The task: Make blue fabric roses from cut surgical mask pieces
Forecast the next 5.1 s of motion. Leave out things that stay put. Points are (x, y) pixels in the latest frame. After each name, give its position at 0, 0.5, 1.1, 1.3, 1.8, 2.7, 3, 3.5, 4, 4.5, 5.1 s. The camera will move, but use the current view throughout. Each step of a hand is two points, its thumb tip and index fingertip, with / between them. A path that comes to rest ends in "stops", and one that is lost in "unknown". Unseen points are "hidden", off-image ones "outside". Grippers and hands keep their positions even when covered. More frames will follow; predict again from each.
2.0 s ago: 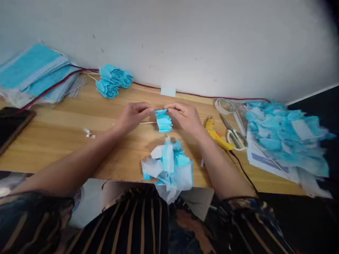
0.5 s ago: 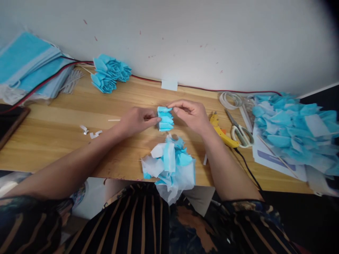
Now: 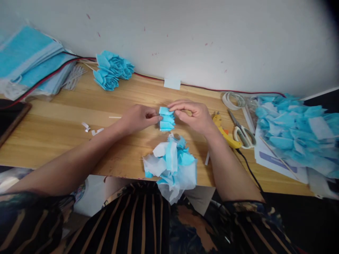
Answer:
left hand: (161, 118)/(151, 124) (161, 118)/(150, 125) (161, 118)/(150, 124) (161, 118)/(152, 124) (161, 118)/(151, 124) (157, 116)/(151, 124) (162, 117)/(151, 123) (161, 117)/(150, 123) (159, 112)/(149, 119) (159, 114)/(151, 119) (162, 119)/(163, 101)
right hand: (175, 112)/(168, 113) (175, 113)/(169, 115) (171, 115)/(164, 112) (168, 117)/(162, 113) (169, 113)/(165, 116) (175, 114)/(164, 120) (174, 114)/(164, 120) (178, 111)/(167, 117) (167, 139)/(164, 92) (165, 134)/(160, 108) (165, 125)/(168, 107)

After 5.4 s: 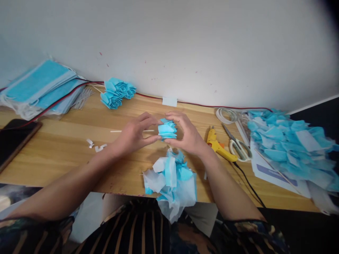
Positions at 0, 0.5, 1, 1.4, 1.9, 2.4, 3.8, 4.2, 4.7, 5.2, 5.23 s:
blue fabric rose on a wooden stick: (167, 130) (167, 130) (162, 116) (166, 118) (175, 127) (171, 132) (178, 115) (176, 114) (177, 115) (171, 108) (170, 109)
left hand: (161, 137)/(163, 125) (160, 136)/(164, 125) (152, 121)/(153, 113) (149, 116)/(155, 115) (155, 135)/(158, 116) (163, 148)/(169, 116) (160, 127)/(159, 133) (157, 124)/(158, 127) (157, 125)/(157, 128) (152, 122)/(151, 124) (152, 122)/(151, 124)
right hand: (164, 141)/(165, 120) (164, 141)/(165, 124) (187, 138)/(188, 93) (171, 139)/(170, 101) (165, 147)/(179, 98) (158, 147)/(179, 101) (183, 131)/(183, 96) (179, 133)/(187, 95) (175, 126)/(190, 95) (182, 120)/(187, 107) (181, 120)/(185, 109)

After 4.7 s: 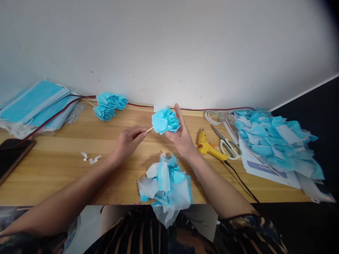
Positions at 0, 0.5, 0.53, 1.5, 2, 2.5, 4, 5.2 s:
blue fabric rose on a wooden stick: (165, 121) (160, 116) (159, 116) (160, 120) (160, 120) (161, 124) (165, 118) (166, 129)
left hand: (148, 133)/(149, 135) (143, 130)/(143, 132) (143, 130)/(143, 132) (144, 131)/(145, 134) (145, 132)/(145, 135) (145, 134)/(147, 134) (152, 128)/(151, 126) (158, 135)/(158, 124)
right hand: (163, 132)/(175, 103) (169, 126)/(172, 114) (169, 126)/(171, 116) (164, 128)/(170, 125) (163, 128)/(167, 127) (162, 128)/(166, 129) (166, 131)/(180, 103) (156, 142)/(177, 104)

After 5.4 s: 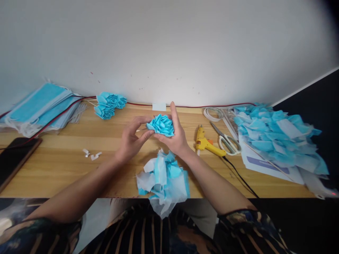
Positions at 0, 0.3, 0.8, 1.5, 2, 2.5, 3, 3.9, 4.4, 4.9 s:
blue fabric rose on a wooden stick: (161, 126) (165, 120) (169, 114) (171, 120) (167, 123) (161, 125) (159, 132) (163, 126) (162, 128) (162, 128)
left hand: (154, 131)/(152, 122) (154, 130)/(150, 115) (150, 127)/(152, 127) (154, 130)/(155, 131) (153, 130)/(149, 135) (151, 130)/(151, 134) (154, 133)/(150, 137) (150, 134)/(156, 113) (151, 136)/(159, 120) (151, 135)/(159, 123)
right hand: (151, 136)/(171, 100) (158, 128)/(180, 98) (172, 123)/(185, 98) (168, 128)/(184, 95) (160, 137)/(182, 95) (156, 148)/(179, 97) (148, 150)/(170, 102) (152, 140)/(168, 102) (150, 141)/(161, 109) (152, 139)/(160, 112)

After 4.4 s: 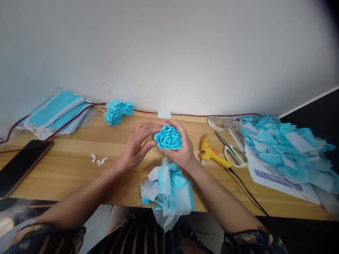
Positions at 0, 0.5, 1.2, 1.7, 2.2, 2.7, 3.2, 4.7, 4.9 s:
blue fabric rose on a wooden stick: (168, 138) (167, 138) (169, 132) (160, 126) (163, 131) (162, 133) (161, 134) (162, 137) (163, 138)
left hand: (157, 145)/(165, 130) (157, 144)/(165, 133) (162, 143)/(162, 122) (155, 137)/(152, 115) (162, 147)/(156, 119) (160, 146)/(157, 123) (159, 145)/(159, 127) (160, 148)/(159, 125) (160, 148)/(160, 127)
right hand: (156, 150)/(167, 120) (158, 147)/(166, 122) (158, 145)/(186, 108) (158, 148)/(183, 108) (159, 144)/(184, 106) (162, 147)/(164, 116) (160, 145)/(160, 126) (159, 156)/(165, 115) (158, 154)/(160, 122)

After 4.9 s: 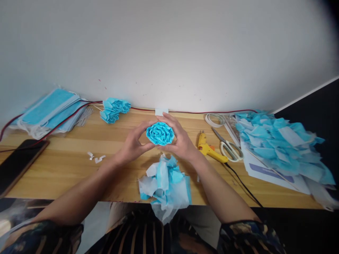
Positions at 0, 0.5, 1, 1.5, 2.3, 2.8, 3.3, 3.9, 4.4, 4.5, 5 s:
blue fabric rose on a wooden stick: (160, 134) (159, 134) (154, 127) (155, 122) (162, 128) (161, 132) (161, 134) (166, 127) (163, 130) (164, 131) (164, 134)
left hand: (158, 144)/(157, 123) (157, 141)/(156, 127) (152, 138)/(149, 119) (149, 128)/(146, 119) (154, 141)/(157, 120) (157, 142)/(158, 123) (156, 139)/(157, 129) (155, 136)/(155, 121) (154, 134)/(155, 125) (154, 134)/(155, 126) (154, 134)/(154, 130)
right hand: (156, 150)/(157, 118) (155, 145)/(154, 122) (158, 143)/(161, 113) (157, 139)/(162, 123) (160, 140)/(169, 106) (157, 144)/(158, 120) (157, 142)/(156, 125) (160, 138)/(166, 114) (157, 142)/(161, 116) (157, 142)/(160, 119) (157, 141)/(158, 127)

